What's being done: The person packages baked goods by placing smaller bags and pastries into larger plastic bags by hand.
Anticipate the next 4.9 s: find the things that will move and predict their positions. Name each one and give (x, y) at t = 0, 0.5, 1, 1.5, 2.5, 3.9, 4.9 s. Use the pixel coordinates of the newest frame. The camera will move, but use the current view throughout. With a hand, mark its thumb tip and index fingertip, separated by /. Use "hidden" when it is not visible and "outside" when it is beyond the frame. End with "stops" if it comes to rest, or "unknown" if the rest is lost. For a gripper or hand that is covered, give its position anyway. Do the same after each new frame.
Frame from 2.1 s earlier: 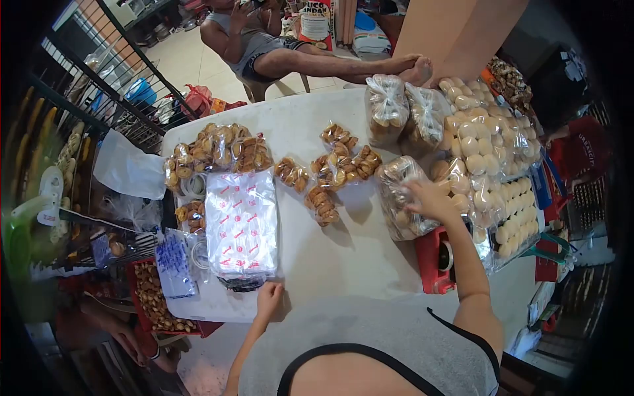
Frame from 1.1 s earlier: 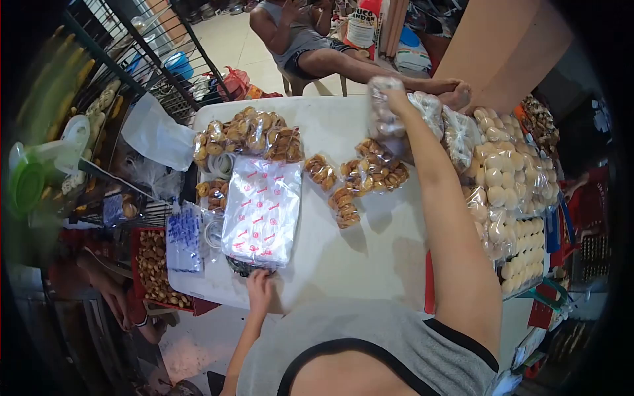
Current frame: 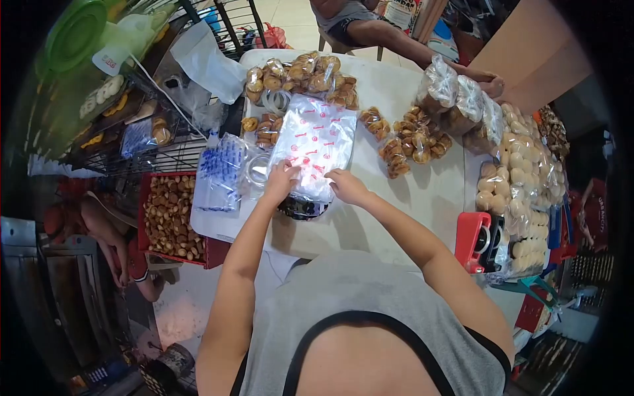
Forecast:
stack of red-printed plastic bags: (314, 147) (314, 147) (317, 151) (430, 159) (477, 188) stops
large clear plastic bag: hidden (298, 170) (189, 282) (288, 250) (405, 219) (378, 188) (393, 198)
left hand: (295, 180)/(298, 170) (300, 158)/(295, 162) (195, 215)/(199, 224) (304, 217)/(303, 221) (388, 196)/(390, 199) (348, 167)/(357, 155) (352, 186)/(352, 168)
right hand: (332, 185)/(326, 177) (307, 187)/(303, 172) (340, 157)/(347, 159) (454, 162)/(457, 154) (411, 186)/(419, 180) (405, 213)/(401, 203) (432, 192)/(433, 185)

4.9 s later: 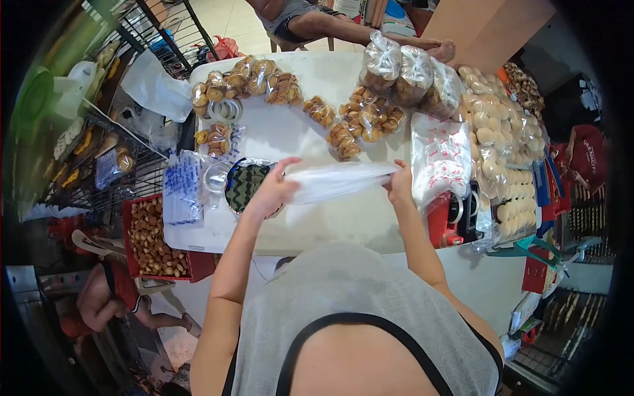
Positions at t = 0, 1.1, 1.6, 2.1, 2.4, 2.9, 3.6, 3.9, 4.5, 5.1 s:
large clear plastic bag: (339, 181) (315, 195) (312, 197) (313, 196) (313, 197) (313, 198) (312, 199) (308, 202) (311, 198) (310, 192)
small pack of pastries: (343, 141) (343, 141) (337, 139) (360, 164) (360, 164) (360, 164) (365, 179) (305, 190) (305, 185) (314, 178)
small pack of pastries: (369, 124) (369, 124) (369, 124) (369, 124) (379, 123) (353, 176) (355, 162) (299, 175) (301, 171) (311, 160)
left hand: (290, 177)/(289, 159) (309, 230)/(310, 227) (321, 222)/(324, 191) (321, 225)/(325, 192) unknown
right hand: (384, 168)/(384, 160) (324, 174)/(306, 161) (336, 143)/(335, 128) (359, 131)/(383, 110) (381, 127)/(380, 120) (359, 185)/(358, 183) (355, 178)/(360, 141) (309, 195)/(304, 156) (309, 185)/(305, 167) (349, 140)/(352, 130)

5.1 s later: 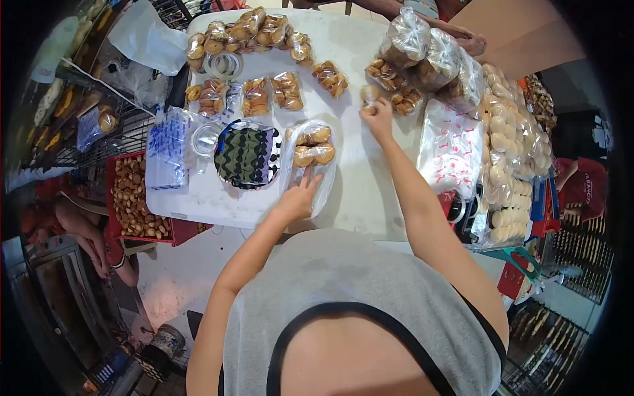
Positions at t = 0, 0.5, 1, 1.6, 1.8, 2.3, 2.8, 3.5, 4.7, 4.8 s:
large clear plastic bag: (309, 166) (307, 164) (314, 166) (314, 164) (313, 163) (313, 162) (315, 160) (313, 163) (349, 157) (373, 168)
small pack of pastries: (371, 97) (308, 174) (319, 169) (319, 169) (319, 169) (319, 169) (319, 169) hidden hidden hidden
small pack of pastries: (406, 100) (406, 100) (406, 97) (394, 125) (394, 125) (394, 125) (375, 168) (309, 195) hidden hidden
small pack of pastries: (385, 74) (385, 74) (385, 74) (385, 74) (379, 71) (385, 124) (376, 146) (313, 172) hidden hidden
left hand: (305, 206)/(318, 175) (309, 204)/(318, 186) (316, 210)/(318, 183) (314, 211)/(318, 181) (316, 207)/(319, 179) (309, 205)/(317, 179) (321, 203)/(322, 186) (318, 207)/(328, 197) (337, 216)/(337, 214) (350, 218)/(349, 215)
right hand: (359, 115)/(363, 104) (325, 176)/(316, 157) (377, 104)/(386, 88) (389, 101)/(403, 88) (371, 81)/(388, 66) (391, 134)/(382, 119) (379, 171)/(368, 136) (315, 194)/(302, 142) (338, 190)/(336, 175) (354, 197)/(355, 178)

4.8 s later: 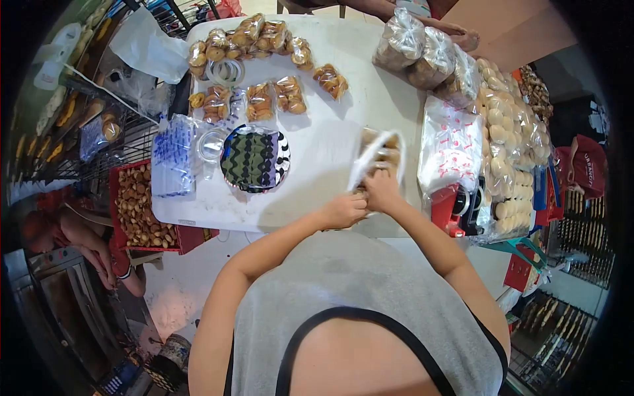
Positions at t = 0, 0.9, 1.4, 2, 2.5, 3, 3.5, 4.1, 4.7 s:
large clear plastic bag: (377, 166) (384, 174) (384, 174) (384, 174) (384, 174) (384, 176) (395, 164) (388, 163) (381, 185)
small pack of pastries: (331, 81) (327, 127) (313, 126) (319, 167) (329, 139) (410, 163) (383, 169) (385, 163) hidden
small pack of pastries: (290, 95) (297, 86) (310, 109) (316, 148) (323, 123) (417, 133) (386, 147) (393, 145) hidden
small pack of pastries: (260, 102) (260, 102) (257, 100) (325, 126) (333, 107) (419, 116) (390, 128) (397, 132) hidden
left hand: (359, 215)/(358, 213) (307, 97)/(287, 96) (288, 106)/(285, 90) (311, 129)/(314, 118) (304, 107)/(286, 93) (385, 130)/(383, 123) (400, 115)/(401, 111) (384, 217)/(383, 212) (378, 216)/(377, 213)
right hand: (361, 195)/(361, 176) (335, 137)/(336, 126) (324, 137)/(314, 100) (332, 166)/(324, 141) (342, 138)/(340, 124) (413, 171)/(417, 142) (394, 171)/(398, 146) (392, 170)/(389, 144) (294, 65)/(299, 54)

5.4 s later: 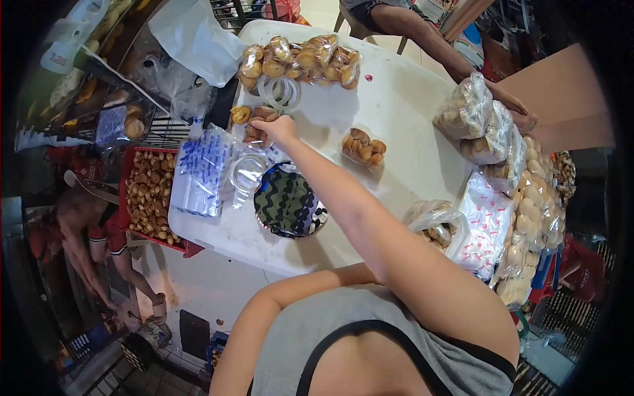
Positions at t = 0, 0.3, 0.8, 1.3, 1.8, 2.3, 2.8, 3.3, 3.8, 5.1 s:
large clear plastic bag: (434, 230) (437, 233) (419, 247) (429, 242) (428, 248) (429, 246) (433, 253) (446, 259) (447, 251) (426, 247)
small pack of pastries: (364, 148) (364, 148) (364, 148) (339, 187) (426, 285) (413, 270) (417, 272) hidden hidden hidden
small pack of pastries: (261, 126) (261, 132) (356, 156) (336, 170) (432, 270) (423, 260) (423, 261) hidden hidden hidden
left hand: (399, 279)/(405, 274) (405, 283)/(410, 277) (401, 287)/(403, 284) (404, 289)/(405, 284) (417, 284)/(429, 279) (405, 297)/(412, 294) (413, 285)/(415, 286) (422, 258)/(429, 231) (408, 216)/(415, 190) (442, 252)/(457, 245)
right hand: (253, 127)/(270, 127) (262, 136)/(275, 119) (369, 178)/(358, 162) (352, 194)/(330, 171) (436, 304)/(433, 261) (411, 281)/(421, 251) (418, 277)/(422, 254) (451, 275)/(476, 249) (491, 258)/(507, 247) (439, 242)/(449, 236)

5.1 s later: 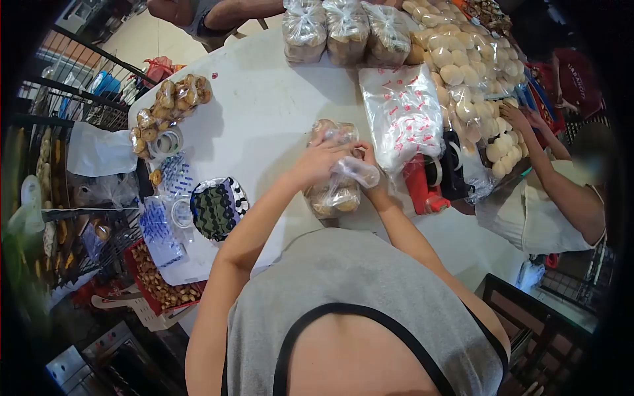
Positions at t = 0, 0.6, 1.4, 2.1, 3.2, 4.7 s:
large clear plastic bag: (335, 170) (334, 186) (326, 199) (322, 197) (328, 191) (326, 191)
left hand: (344, 164)/(354, 146) (305, 160)/(302, 165) (329, 175)/(334, 167) (327, 164)/(336, 169) (309, 200)/(311, 196) (337, 190)/(334, 182)
right hand: (350, 156)/(357, 144) (344, 199)/(347, 156) (314, 174)/(318, 158) (326, 184)/(320, 158) (365, 186)/(367, 193) (332, 195)/(336, 189)

